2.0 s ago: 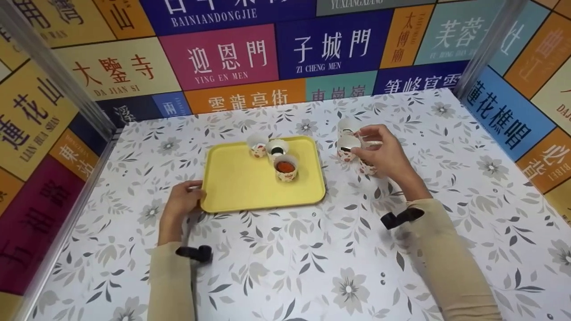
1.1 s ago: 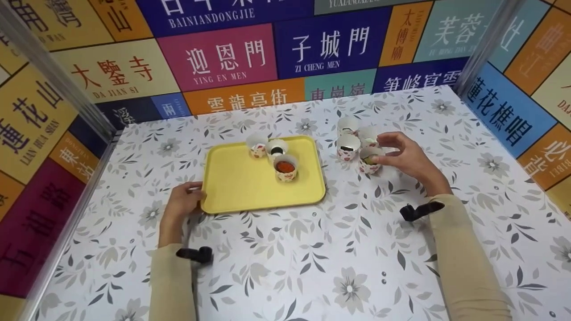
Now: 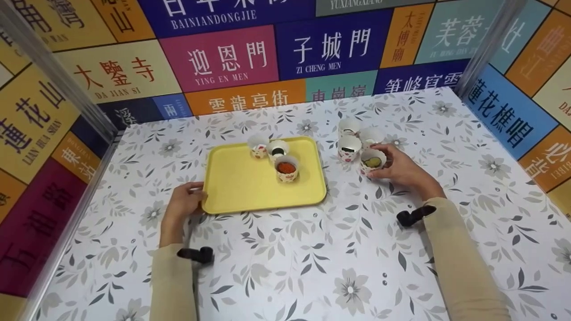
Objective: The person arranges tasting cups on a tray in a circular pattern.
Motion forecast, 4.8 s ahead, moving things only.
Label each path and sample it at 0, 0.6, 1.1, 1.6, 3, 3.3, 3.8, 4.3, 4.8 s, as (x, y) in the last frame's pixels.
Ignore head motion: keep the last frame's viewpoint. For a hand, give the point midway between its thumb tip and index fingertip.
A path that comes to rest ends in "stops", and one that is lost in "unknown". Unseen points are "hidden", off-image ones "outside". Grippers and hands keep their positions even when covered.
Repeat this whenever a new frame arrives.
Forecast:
paper cup with green pickle: (373, 162) (374, 161) (375, 154) (367, 149) (331, 161) (324, 165) (308, 178) (289, 184) (278, 189)
right hand: (375, 157) (375, 156) (376, 149) (370, 145) (336, 157) (330, 160) (313, 173) (294, 180) (283, 185)

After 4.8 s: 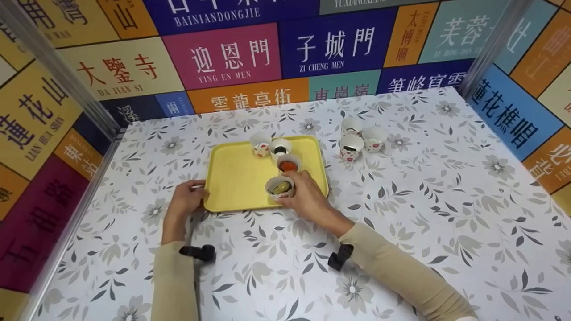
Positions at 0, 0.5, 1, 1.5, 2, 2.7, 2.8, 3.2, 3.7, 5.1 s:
right hand: (285, 184) (287, 181) (289, 178) (305, 172) (328, 160) (366, 127) (369, 125) (375, 128) (381, 128) (382, 131)

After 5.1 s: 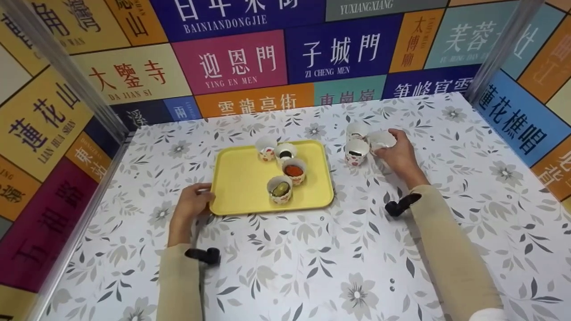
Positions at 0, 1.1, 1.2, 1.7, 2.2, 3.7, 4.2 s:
paper cup with pale green and white item: (381, 142) (367, 141) (362, 142) (342, 150) (319, 156) (258, 172) (254, 179)
right hand: (388, 136) (371, 135) (367, 135) (345, 141) (321, 149) (259, 166) (257, 174)

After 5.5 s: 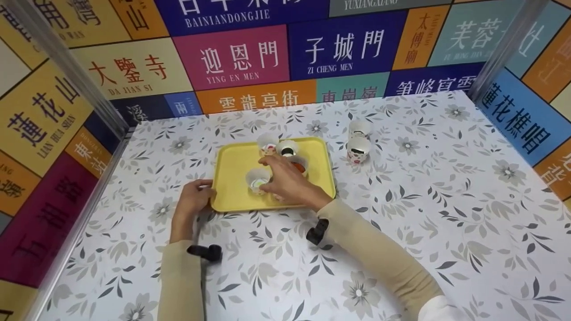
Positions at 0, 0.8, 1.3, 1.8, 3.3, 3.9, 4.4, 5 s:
right hand: (264, 172) (272, 166) (296, 146) (322, 139) (364, 136) (363, 143) (363, 144) (359, 141)

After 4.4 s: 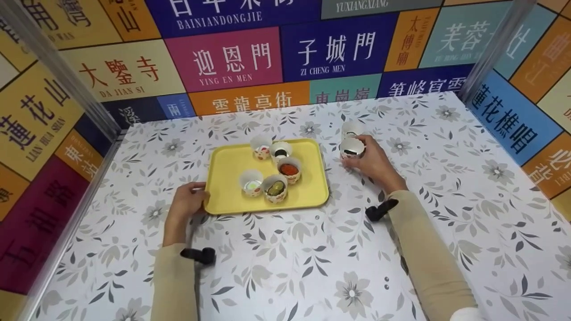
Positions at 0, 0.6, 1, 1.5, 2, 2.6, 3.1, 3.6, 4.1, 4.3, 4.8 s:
paper cup with black bar: (352, 150) (350, 147) (341, 148) (325, 148) (306, 153) (275, 162) (256, 156) (245, 151) (241, 153) (239, 154) (240, 161)
right hand: (355, 146) (352, 142) (344, 141) (327, 142) (308, 148) (278, 154) (258, 150) (249, 145) (244, 147) (243, 147) (244, 153)

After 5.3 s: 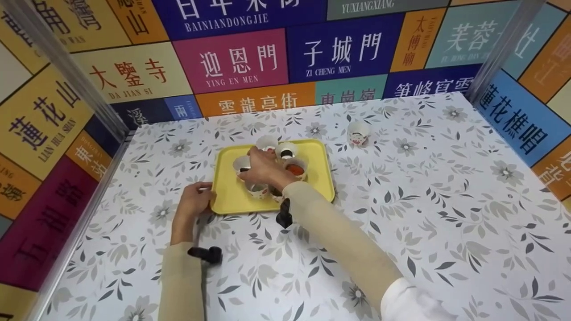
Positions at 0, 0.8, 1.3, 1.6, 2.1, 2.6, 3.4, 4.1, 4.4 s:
right hand: (250, 161) (251, 156) (268, 141) (282, 134) (309, 129) (339, 125) (362, 127) (367, 127) (368, 126)

